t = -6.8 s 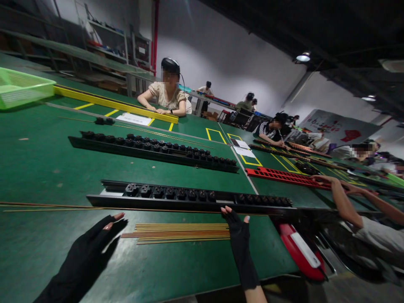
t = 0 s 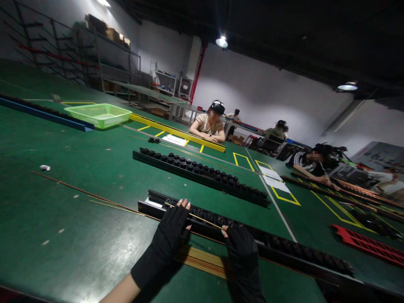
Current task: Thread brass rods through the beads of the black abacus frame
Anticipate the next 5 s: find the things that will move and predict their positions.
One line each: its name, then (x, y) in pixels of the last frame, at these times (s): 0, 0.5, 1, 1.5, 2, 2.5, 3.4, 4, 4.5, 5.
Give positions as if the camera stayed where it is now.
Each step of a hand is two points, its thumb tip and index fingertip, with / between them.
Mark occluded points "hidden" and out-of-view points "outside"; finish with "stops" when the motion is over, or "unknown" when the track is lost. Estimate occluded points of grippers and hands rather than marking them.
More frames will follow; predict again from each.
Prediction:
thin brass rod: (203, 220) (204, 208) (209, 209) (209, 211) (201, 208) (203, 210) stops
left hand: (186, 222)/(190, 205) (191, 217)/(194, 201) (194, 217)/(196, 202) (194, 220)/(197, 206) (198, 217)/(203, 206) (204, 214)/(210, 210) (201, 215)/(206, 208) (201, 214)/(207, 207) (200, 215)/(207, 209) (201, 214)/(207, 204)
right hand: (227, 232)/(223, 228) (224, 219)/(221, 217) (236, 219)/(233, 213) (260, 245)/(253, 236) (205, 212)/(207, 203) (204, 212)/(209, 203) (211, 214)/(211, 209) (214, 213)/(220, 206) (222, 214)/(229, 207) (236, 221)/(233, 213)

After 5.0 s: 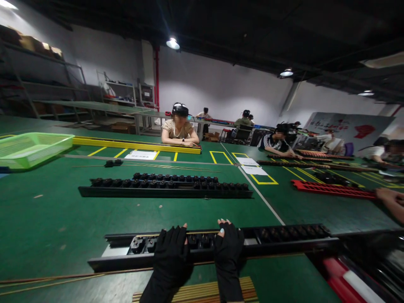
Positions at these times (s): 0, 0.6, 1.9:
right hand: (224, 230)/(219, 221) (215, 231)/(211, 221) (191, 239)/(190, 224)

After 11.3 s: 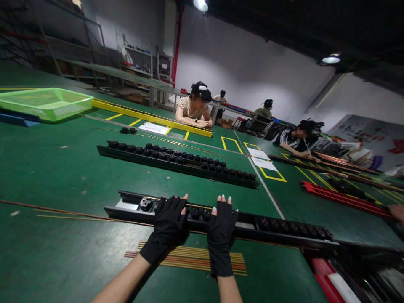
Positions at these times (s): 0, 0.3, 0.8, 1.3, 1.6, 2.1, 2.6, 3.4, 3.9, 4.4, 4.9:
right hand: (216, 210)/(218, 199) (212, 212)/(215, 200) (209, 212)/(210, 200) (204, 214)/(205, 200) (202, 214)/(204, 200) (192, 213)/(196, 199) (191, 213)/(192, 200) (190, 213)/(191, 200) (193, 212)/(194, 199) (196, 213)/(198, 201) (203, 212)/(203, 201)

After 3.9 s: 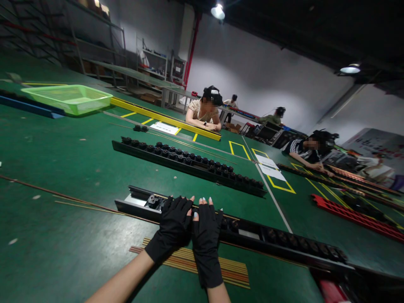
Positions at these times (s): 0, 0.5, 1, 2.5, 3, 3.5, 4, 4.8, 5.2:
right hand: (198, 215)/(200, 202) (202, 216)/(204, 204) (208, 216)/(209, 204) (224, 215)/(226, 207) (226, 215)/(230, 208) (228, 215)/(231, 208) (223, 214)/(225, 207) (214, 217)/(217, 204) (211, 217)/(212, 205)

